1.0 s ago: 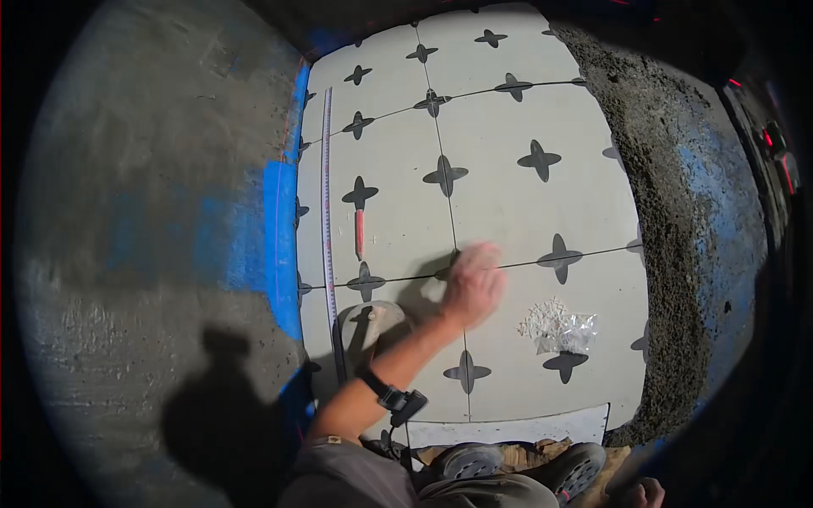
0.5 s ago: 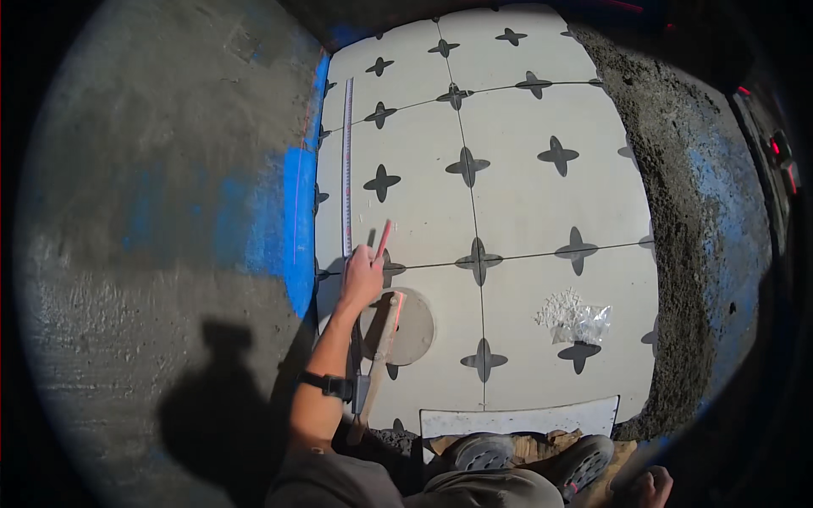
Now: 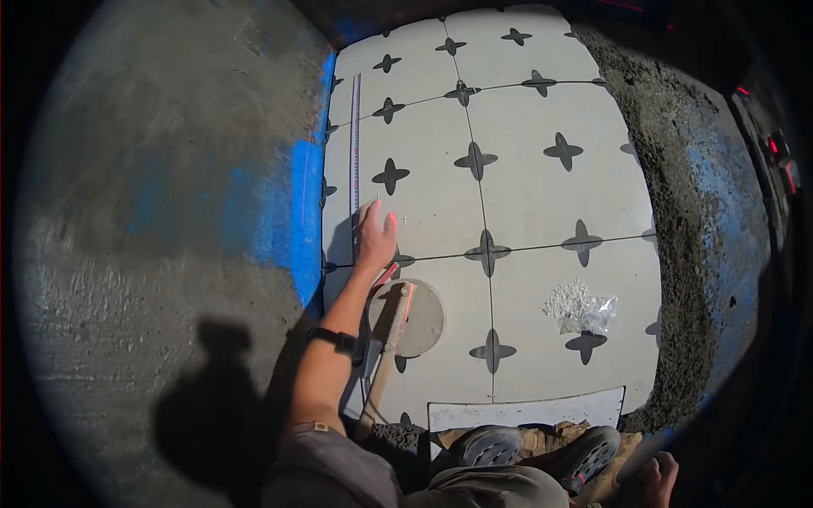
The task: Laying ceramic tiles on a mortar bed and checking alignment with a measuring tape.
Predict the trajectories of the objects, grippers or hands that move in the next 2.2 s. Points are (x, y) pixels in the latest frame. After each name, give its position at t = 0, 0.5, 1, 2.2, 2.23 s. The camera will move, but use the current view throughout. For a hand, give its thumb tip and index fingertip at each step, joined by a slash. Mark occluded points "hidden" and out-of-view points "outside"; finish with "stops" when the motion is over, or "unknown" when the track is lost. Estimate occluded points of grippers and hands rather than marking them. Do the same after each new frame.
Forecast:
left hand: (393, 217)/(381, 203) (475, 215)/(455, 184) (539, 342)/(550, 308) (501, 350)/(478, 307) (511, 376)/(482, 327)

